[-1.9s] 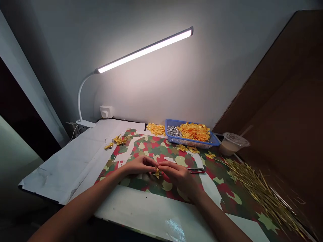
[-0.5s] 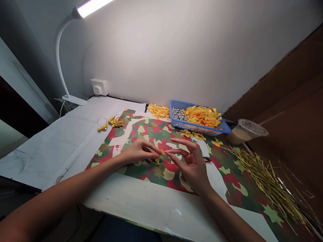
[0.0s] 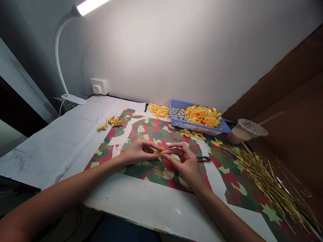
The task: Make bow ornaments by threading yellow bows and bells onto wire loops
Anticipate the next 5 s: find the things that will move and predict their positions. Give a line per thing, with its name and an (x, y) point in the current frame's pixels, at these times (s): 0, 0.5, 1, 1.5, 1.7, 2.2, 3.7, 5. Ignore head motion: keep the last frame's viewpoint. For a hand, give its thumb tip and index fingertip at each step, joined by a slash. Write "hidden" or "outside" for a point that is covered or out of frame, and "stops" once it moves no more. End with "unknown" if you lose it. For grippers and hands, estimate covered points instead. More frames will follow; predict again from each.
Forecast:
yellow bow ornament on wire loop: (160, 154) (161, 156) (161, 155) (160, 155) (160, 158) (157, 160) (160, 165) (160, 165)
left hand: (161, 157)/(163, 151) (161, 155)/(164, 153) (160, 157)/(163, 153) (158, 157)/(163, 153) (158, 157)/(163, 152) (151, 151)/(151, 152) (154, 160)/(154, 163) (160, 159)/(158, 160)
right hand: (163, 154)/(168, 148) (169, 152)/(170, 151) (173, 148)/(181, 147) (173, 149)/(179, 147) (168, 152)/(174, 150) (164, 155)/(169, 154) (168, 153)/(172, 153) (163, 158)/(169, 157)

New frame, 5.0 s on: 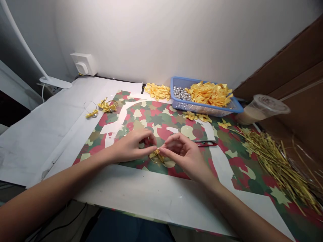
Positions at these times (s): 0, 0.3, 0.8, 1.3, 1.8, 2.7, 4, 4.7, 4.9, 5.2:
yellow bow ornament on wire loop: (157, 155) (159, 154) (157, 154) (159, 151) (158, 152) (159, 141) (159, 146) (159, 141) (159, 147) (158, 143)
left hand: (157, 148)/(155, 149) (153, 152)/(154, 153) (150, 152)/(155, 156) (159, 149)/(159, 147) (157, 149)/(155, 147) (161, 140)/(148, 134) (162, 142)/(159, 141) (157, 139)/(156, 139) (159, 145)/(158, 145) (157, 142)/(158, 143)
right hand: (160, 148)/(167, 146) (165, 144)/(171, 142) (159, 148)/(166, 145) (159, 144)/(166, 141) (158, 144)/(164, 139) (160, 142)/(161, 148) (165, 140)/(166, 143) (168, 136)/(170, 135) (166, 139)/(170, 136) (167, 140)/(170, 137)

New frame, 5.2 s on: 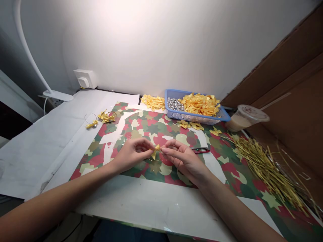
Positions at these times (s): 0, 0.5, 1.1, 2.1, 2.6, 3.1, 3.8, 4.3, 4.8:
yellow bow ornament on wire loop: (155, 152) (156, 155) (158, 161) (153, 159) (151, 159) (152, 161) (155, 163) (157, 163) (157, 166)
left hand: (155, 151)/(156, 152) (154, 153)/(155, 155) (154, 154)/(152, 158) (157, 149)/(157, 148) (155, 149)/(157, 143) (155, 152)/(157, 147) (154, 156)/(158, 156) (153, 158)/(154, 162) (155, 160)/(155, 162)
right hand: (163, 149)/(166, 146) (161, 151)/(165, 149) (160, 153)/(160, 154) (214, 232)/(208, 241) unknown

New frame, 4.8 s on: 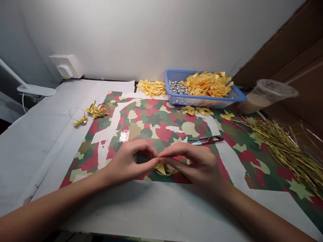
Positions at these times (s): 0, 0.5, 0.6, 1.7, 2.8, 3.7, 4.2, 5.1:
yellow bow ornament on wire loop: (161, 167) (160, 169) (160, 169) (161, 168) (158, 160) (160, 164) (159, 164) (159, 161)
left hand: (159, 159)/(158, 161) (159, 161)/(158, 165) (159, 162)/(158, 166) (157, 162)/(156, 165) (152, 160)/(153, 166) (154, 166)/(154, 171) (151, 166)/(154, 171) (159, 162)/(158, 152)
right hand: (166, 159)/(162, 159) (167, 165)/(163, 171) (167, 166)/(163, 172) (170, 163)/(166, 166) (164, 160)/(163, 165) (169, 163)/(168, 174) (169, 167)/(165, 174) (169, 152)/(170, 153)

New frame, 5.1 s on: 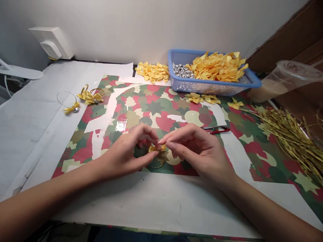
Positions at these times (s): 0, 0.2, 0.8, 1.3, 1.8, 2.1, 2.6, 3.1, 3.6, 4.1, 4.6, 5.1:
yellow bow ornament on wire loop: (157, 152) (156, 152) (157, 155) (160, 159) (158, 158) (155, 159) (150, 178) (149, 172) (150, 167) (150, 166) (148, 168) (149, 168)
left hand: (156, 153)/(157, 142) (156, 153)/(158, 139) (153, 151)/(157, 143) (148, 154)/(159, 159) (150, 151)/(151, 155) (149, 149)/(150, 155) (148, 168)/(148, 168) (144, 167)/(145, 168) (145, 167)/(143, 167) (144, 164)/(143, 164) (144, 167)/(143, 165) (145, 167)/(145, 167)
right hand: (168, 142)/(170, 144) (171, 137)/(174, 140) (168, 141)/(171, 143) (163, 143)/(165, 145) (160, 142)/(163, 146) (159, 145)/(159, 149) (158, 170)/(144, 174) (161, 166)/(148, 171) (162, 164)/(150, 167) (161, 160)/(158, 166) (157, 155)/(157, 160) (162, 164)/(151, 170)

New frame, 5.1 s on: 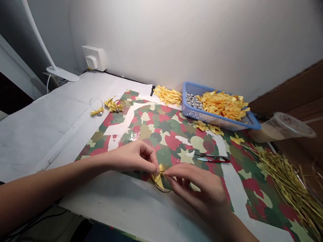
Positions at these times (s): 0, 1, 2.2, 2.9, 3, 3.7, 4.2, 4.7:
yellow bow ornament on wire loop: (160, 177) (165, 169) (163, 169) (161, 159) (161, 158) (155, 154) (156, 146) (160, 152)
red and black thread snips: (213, 158) (213, 158) (213, 158) (205, 157) (204, 154) (185, 184) (183, 153) (185, 150)
left hand: (156, 175)/(156, 175) (159, 168)/(158, 170) (165, 168)/(181, 162) (160, 158)/(173, 146) (160, 158)/(172, 146) (159, 155)/(167, 141) (160, 147)/(165, 131) (160, 151)/(169, 135)
right hand: (172, 176)/(164, 178) (174, 161)/(174, 166) (180, 146)/(177, 151) (208, 160)/(215, 161) (209, 158)/(215, 160) (187, 198)/(180, 183) (191, 159)/(183, 154) (191, 156)/(184, 151)

